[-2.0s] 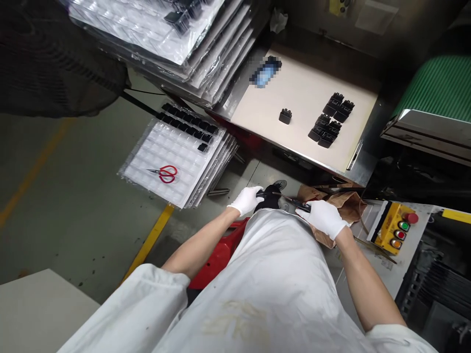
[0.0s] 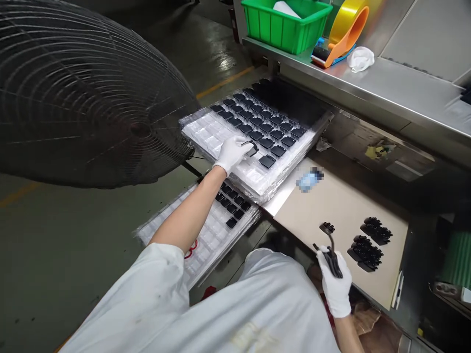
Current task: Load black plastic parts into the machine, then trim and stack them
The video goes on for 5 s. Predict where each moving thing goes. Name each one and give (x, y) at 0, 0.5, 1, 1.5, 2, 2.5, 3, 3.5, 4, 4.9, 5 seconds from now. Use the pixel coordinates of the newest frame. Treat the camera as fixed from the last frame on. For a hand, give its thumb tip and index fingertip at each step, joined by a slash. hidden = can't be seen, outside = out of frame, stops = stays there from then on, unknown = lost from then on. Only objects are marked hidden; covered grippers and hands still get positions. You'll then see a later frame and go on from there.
black-handled trimming tool: (333, 259) (341, 275) (368, 325) (358, 337) outside (311, 313) (293, 268) (364, 314) outside hidden hidden
black plastic part: (251, 148) (257, 156) (254, 154) stops
black plastic part: (327, 227) (327, 227) (327, 229) (312, 257) (277, 323) (267, 296) (219, 224) (222, 218) (223, 219) stops
left hand: (254, 146)/(249, 143) (254, 152)/(252, 154) (328, 239)/(330, 224) (320, 268)/(315, 258) (284, 335)/(280, 317) (267, 312)/(271, 292) (223, 221)/(224, 220) (227, 218)/(224, 218) (225, 222)/(221, 216) (320, 266)/(314, 248) (340, 272)/(341, 243)
right hand: (319, 257)/(319, 252) (331, 270)/(329, 267) (357, 312)/(356, 312) (357, 341)/(355, 346) outside (318, 329)/(318, 329) (284, 270)/(287, 262) (345, 300)/(349, 298) (358, 340)/(360, 345) (377, 334)/(379, 323) (390, 343)/(392, 328)

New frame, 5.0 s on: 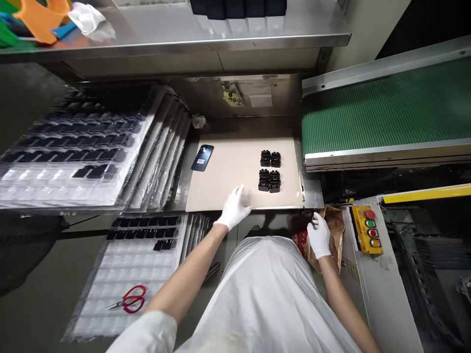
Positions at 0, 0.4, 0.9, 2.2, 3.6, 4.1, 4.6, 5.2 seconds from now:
large cluster of black plastic parts: (269, 180) (270, 182) (271, 189) stops
left hand: (252, 207)/(243, 186) (264, 195)/(270, 168) (270, 198)/(271, 177) (262, 173)/(257, 159) (261, 172)/(258, 165) stops
right hand: (311, 223)/(313, 213) (276, 194)/(276, 170) (275, 198)/(273, 178) (288, 183)/(293, 173) (281, 195)/(283, 196) unknown

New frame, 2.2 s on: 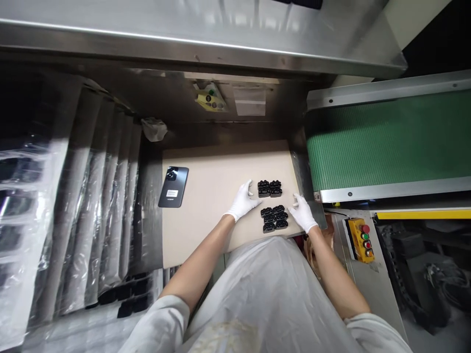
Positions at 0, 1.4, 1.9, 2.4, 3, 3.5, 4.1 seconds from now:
right hand: (291, 207)/(293, 193) (285, 222)/(288, 224) unknown

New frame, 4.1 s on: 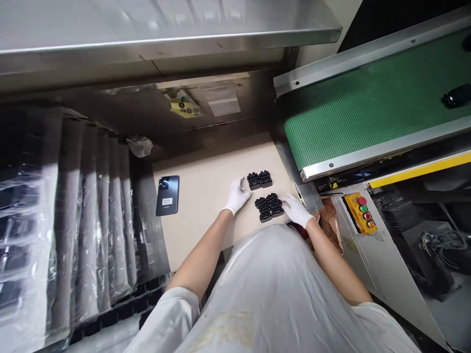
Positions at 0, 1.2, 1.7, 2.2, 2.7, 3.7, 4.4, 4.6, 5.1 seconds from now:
small cluster of black plastic parts: (259, 180) (259, 180) (259, 180) (259, 180) (259, 180) (254, 159) (249, 156) stops
left hand: (251, 193)/(244, 178) (251, 192)/(244, 177) (254, 192)/(247, 180) (253, 193)/(244, 181) (252, 192)/(245, 177) (253, 166)/(250, 158) (239, 164)/(231, 148) (182, 105)/(175, 80) outside

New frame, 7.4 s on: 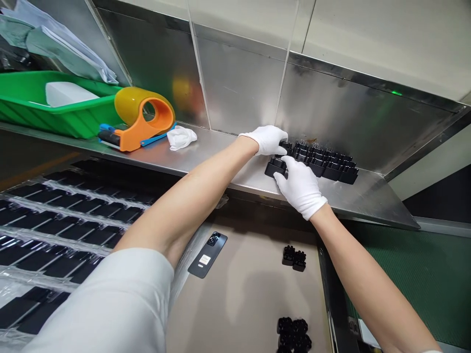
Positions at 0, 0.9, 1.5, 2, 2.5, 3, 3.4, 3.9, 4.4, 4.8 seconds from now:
stack of black plastic parts: (283, 149) (256, 259) (288, 307) (289, 311) stops
stack of black plastic parts: (276, 168) (296, 265) (303, 313) stops
stack of black plastic parts: hidden hidden hidden (332, 171) (332, 171) (332, 171) (343, 184) (321, 254) (292, 295) (302, 301)
stack of black plastic parts: (348, 175) (348, 175) (348, 175) (348, 175) (349, 174) (349, 174) (361, 189) (353, 259) (304, 298) (314, 303)
left hand: (283, 154)/(285, 145) (257, 265)/(253, 250) (286, 314)/(292, 309) (291, 172)/(301, 160) (296, 167)/(304, 155) (328, 173)/(333, 156) (336, 190)/(337, 180) (317, 255)/(316, 233) (286, 300)/(290, 293) (294, 292)/(294, 282)
right hand: (278, 173)/(281, 162) (294, 273)/(297, 256) (309, 316)/(296, 307) (327, 216)/(317, 203) (316, 171)/(316, 160) (358, 176)/(356, 163) (351, 193)/(356, 182) (338, 253)/(338, 235) (303, 300)/(299, 296) (308, 299)/(298, 288)

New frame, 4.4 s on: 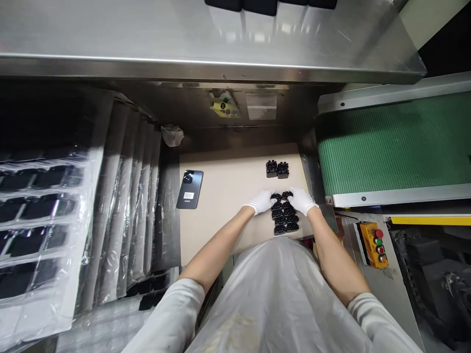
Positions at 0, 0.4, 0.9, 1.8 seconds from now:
stack of black plastic parts: outside outside outside (294, 127)
stack of black plastic parts: outside outside outside (337, 128)
left hand: (275, 201)/(278, 196) (278, 194)/(279, 187) (311, 5)/outside (300, 136)/(299, 112)
right hand: (290, 197)/(286, 196) (291, 196)/(282, 190) (331, 6)/outside (324, 136)/(335, 118)

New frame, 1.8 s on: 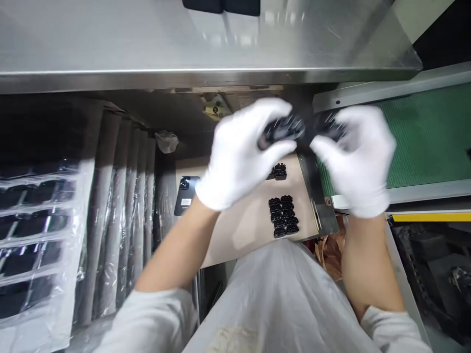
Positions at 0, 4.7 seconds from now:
left hand: (290, 138)/(289, 113) (362, 291)/(351, 288)

